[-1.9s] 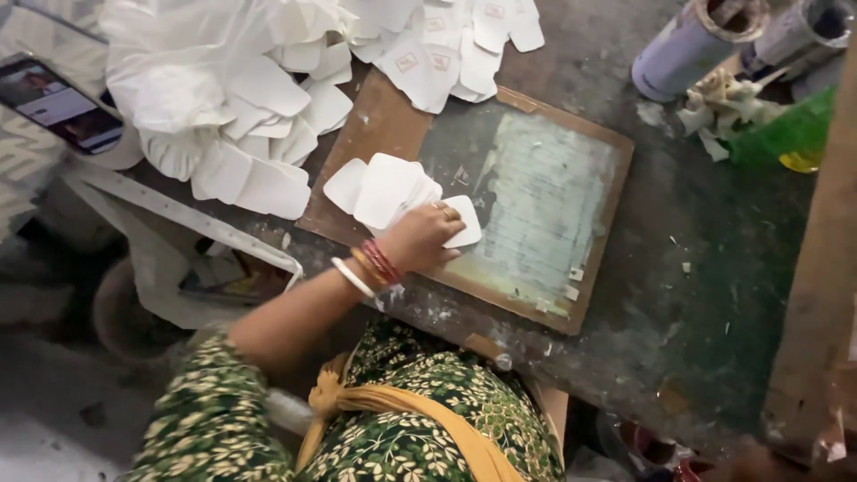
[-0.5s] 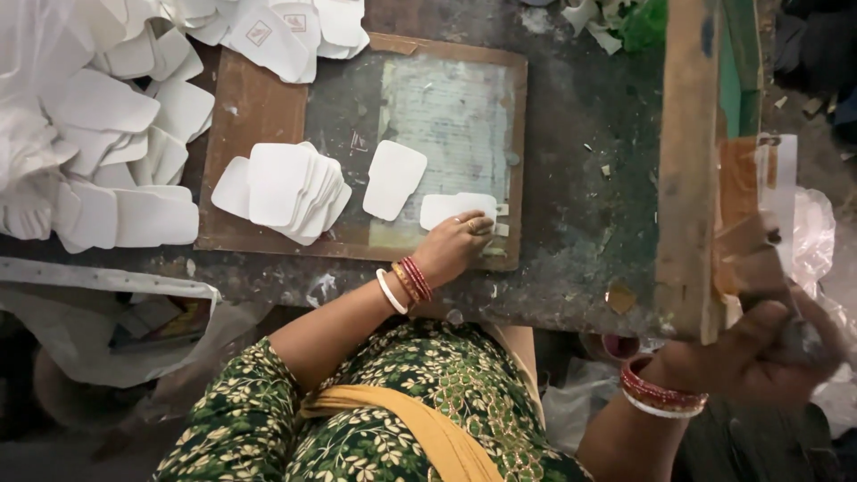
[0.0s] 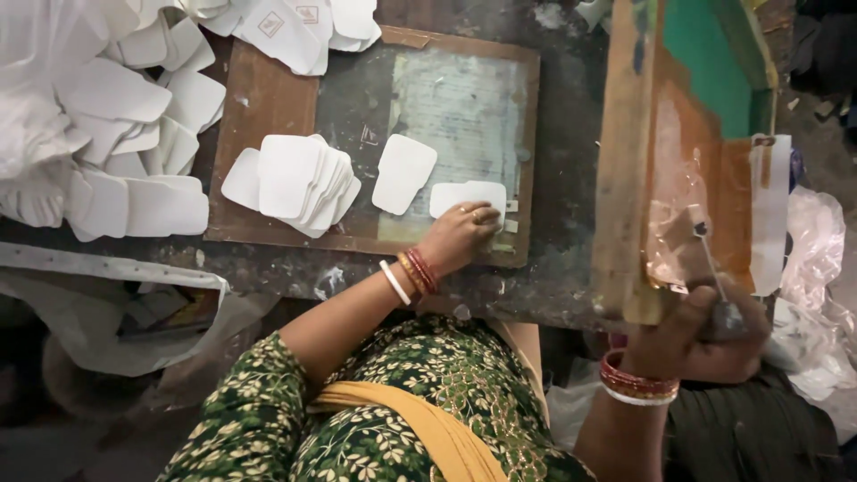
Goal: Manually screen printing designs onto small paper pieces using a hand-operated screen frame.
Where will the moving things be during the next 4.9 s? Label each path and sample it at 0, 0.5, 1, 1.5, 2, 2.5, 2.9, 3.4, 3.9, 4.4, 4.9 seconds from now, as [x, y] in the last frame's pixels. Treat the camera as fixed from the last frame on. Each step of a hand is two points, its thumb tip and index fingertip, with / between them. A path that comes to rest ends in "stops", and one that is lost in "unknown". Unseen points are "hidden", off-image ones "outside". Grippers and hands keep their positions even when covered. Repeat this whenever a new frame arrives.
wooden screen frame with green mesh: [694, 154] [706, 158] [729, 155] [683, 174] [651, 188] [617, 189] [619, 175] [735, 149] [760, 142] [746, 170] [737, 175]
small squeegee: [699, 261] [716, 255] [735, 260] [631, 226] [560, 202] [508, 185] [514, 270] [786, 275] [803, 287] [786, 296] [785, 288]
white paper piece: [467, 201] [467, 198] [478, 195] [470, 189] [331, 29] stops
white paper piece: [404, 174] [404, 174] [404, 174] [404, 174] [404, 174] [404, 174] [404, 174] [404, 174] [406, 175] [442, 215] [466, 202]
left hand: [489, 238]/[499, 223] [487, 234]/[500, 225] [501, 240]/[506, 233] [499, 223]/[504, 216] [499, 262]/[485, 270] [462, 302]/[437, 289] [471, 309]/[450, 293] [456, 197]/[455, 189] [440, 182]/[433, 169] [449, 211]/[455, 194] [487, 236]/[499, 225]
right hand: [706, 293]/[721, 287] [732, 298]/[751, 291] [738, 305]/[751, 294] unknown

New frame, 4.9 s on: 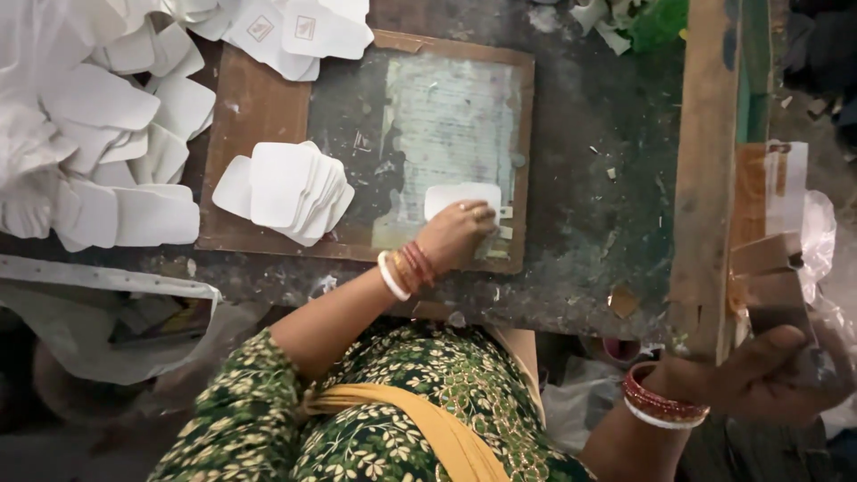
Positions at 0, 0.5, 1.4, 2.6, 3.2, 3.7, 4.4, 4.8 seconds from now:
wooden screen frame with green mesh: [726, 174] [671, 165] [606, 173] hidden [723, 138] [702, 153] [703, 163] [702, 168]
small squeegee: [774, 284] [665, 274] [495, 185] hidden hidden [753, 255] [740, 259] [740, 261]
white paper piece: [462, 202] [450, 217] [450, 217] hidden hidden hidden hidden hidden
white paper piece: hidden hidden hidden hidden [358, 186] [367, 189] [456, 181] [463, 207]
left hand: [483, 236]/[494, 226] [486, 282]/[492, 279] [458, 293]/[427, 278] [292, 84]/[279, 73] [358, 200]/[358, 192] [373, 197]/[370, 192] [489, 214]/[489, 202] [483, 244]/[497, 227]
right hand: [795, 333]/[809, 327] [677, 303]/[691, 297] [502, 203]/[490, 189] unknown

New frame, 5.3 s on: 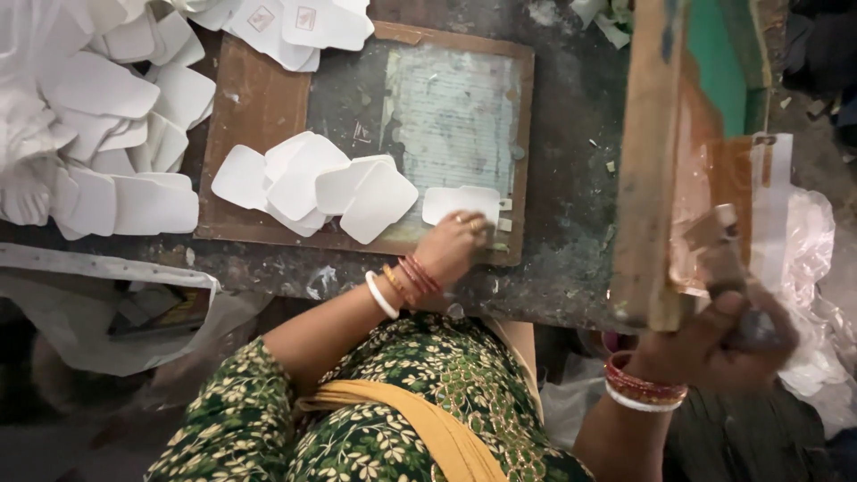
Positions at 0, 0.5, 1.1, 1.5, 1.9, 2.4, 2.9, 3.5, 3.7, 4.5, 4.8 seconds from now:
wooden screen frame with green mesh: [696, 161] [594, 157] [590, 162] [590, 158] [594, 157] [585, 154] [593, 158] [633, 145] [681, 132] [719, 134] [718, 147]
small squeegee: [719, 252] [557, 197] [482, 162] [473, 225] [506, 237] [578, 245] [479, 163] [592, 273] [690, 259] [754, 288] [753, 282]
white paper piece: [379, 204] [379, 204] [379, 204] [379, 204] [379, 204] [379, 204] [379, 204] [379, 204] [379, 204] [377, 193] [434, 209]
left hand: [487, 254]/[499, 245] [447, 284]/[423, 264] [445, 284]/[424, 267] [447, 282]/[422, 265] [447, 281]/[419, 266] [442, 282]/[412, 265] [445, 283]/[414, 266] [466, 260]/[467, 236] [453, 194]/[446, 182] [403, 173]/[408, 166] [447, 185]/[452, 170]
right hand: [733, 299]/[747, 294] [547, 198]/[559, 199] [488, 172]/[481, 158] [494, 235]/[475, 224] [532, 251]/[507, 252] [601, 260]/[575, 251] [488, 179]/[477, 164] [582, 271]/[595, 272] [694, 299]/[716, 297] [758, 336]/[803, 333] [767, 324]/[786, 324]

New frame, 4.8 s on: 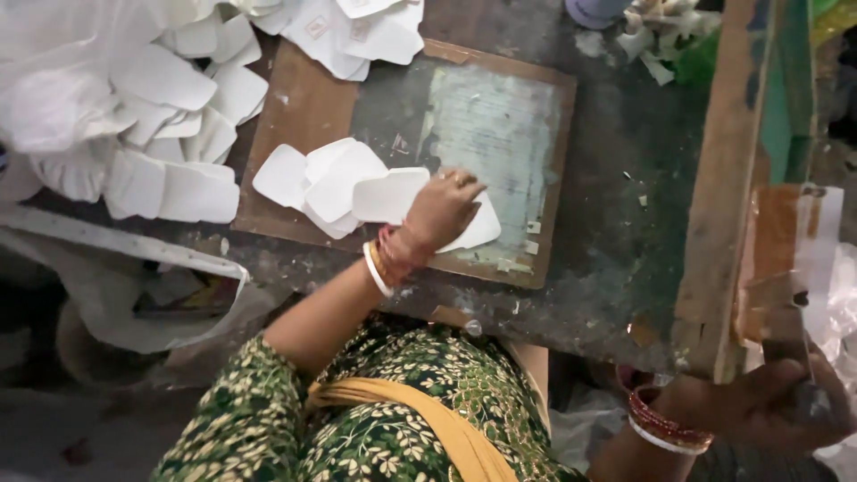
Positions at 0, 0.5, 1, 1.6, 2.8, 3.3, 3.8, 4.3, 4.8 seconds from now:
wooden screen frame with green mesh: [750, 187] [740, 204] [719, 197] [625, 201] [772, 188] [768, 189] [772, 194] [762, 213] [761, 221]
small squeegee: [781, 321] [770, 312] [729, 293] [513, 193] [812, 334] [811, 329] stops
white paper piece: [469, 225] [499, 202] [481, 232] [481, 232] [481, 232] [399, 43] hidden hidden hidden
white paper piece: [391, 195] [391, 195] [391, 195] [391, 195] [391, 195] [391, 195] [392, 203] [484, 211] [490, 228]
left hand: [476, 205]/[482, 190] [501, 241]/[515, 229] [499, 276]/[509, 268] [463, 308]/[437, 290] [482, 205]/[472, 196] [432, 127]/[421, 118] [420, 210]/[419, 204] [497, 251]/[510, 238] [507, 263]/[516, 260]
right hand: [795, 364]/[813, 366] [786, 362]/[802, 361] [733, 337]/[744, 337] [515, 214]/[509, 200] [796, 401]/outside [811, 376]/[831, 371] [821, 379]/[830, 372] [825, 377]/outside [830, 375]/[848, 375]

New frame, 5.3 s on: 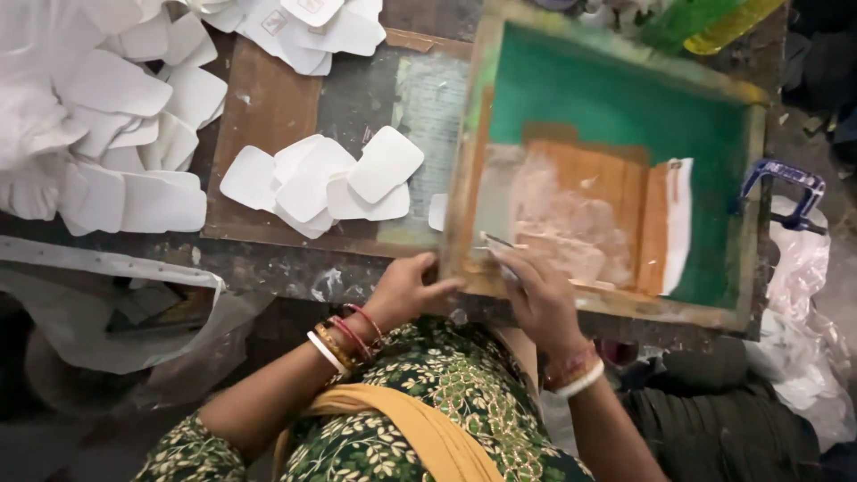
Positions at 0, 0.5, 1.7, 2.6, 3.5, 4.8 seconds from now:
wooden screen frame with green mesh: [607, 167] [603, 181] [734, 166] [734, 182] [604, 183] [728, 164]
small squeegee: [501, 254] [488, 251] [782, 309] [782, 296] [509, 205] [776, 300]
white paper piece: [386, 165] [386, 165] [389, 174] [469, 210] [438, 213] [372, 25]
left hand: [456, 286]/[436, 284] [449, 293]/[425, 279] [416, 176]/[422, 168] [484, 252]/[501, 242] [452, 300]/[425, 287] [386, 126]/[373, 119]
right hand: [517, 272]/[513, 256] [492, 272]/[479, 252] [785, 366]/[840, 353] [796, 349]/[816, 340] [502, 215]/[509, 215] [770, 355]/[823, 349]

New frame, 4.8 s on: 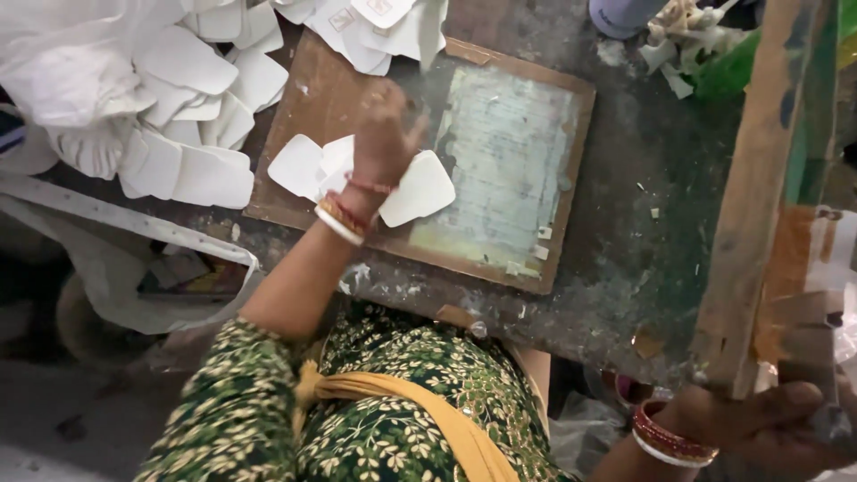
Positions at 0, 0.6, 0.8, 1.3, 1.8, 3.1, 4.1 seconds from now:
wooden screen frame with green mesh: [774, 201] [765, 205] [761, 219] [766, 218] [640, 200] [647, 205] [718, 199]
small squeegee: [810, 337] [795, 335] [794, 333] [795, 327] [561, 238] [537, 280] [704, 315]
white paper piece: [418, 189] [476, 225] [499, 200] [507, 227] [480, 221] [480, 221] hidden
left hand: [429, 130]/[418, 121] [484, 250]/[493, 238] [509, 241]/[523, 229] [519, 264]/[532, 253] [480, 296]/[461, 286] [488, 316]/[468, 298] [447, 202]/[440, 197]
right hand: [801, 390]/[854, 391] [804, 385]/[821, 383] [803, 387]/[825, 381] [807, 377]/[826, 374] [560, 240]/[562, 224] [543, 300]/[547, 287] [701, 353]/[719, 353]

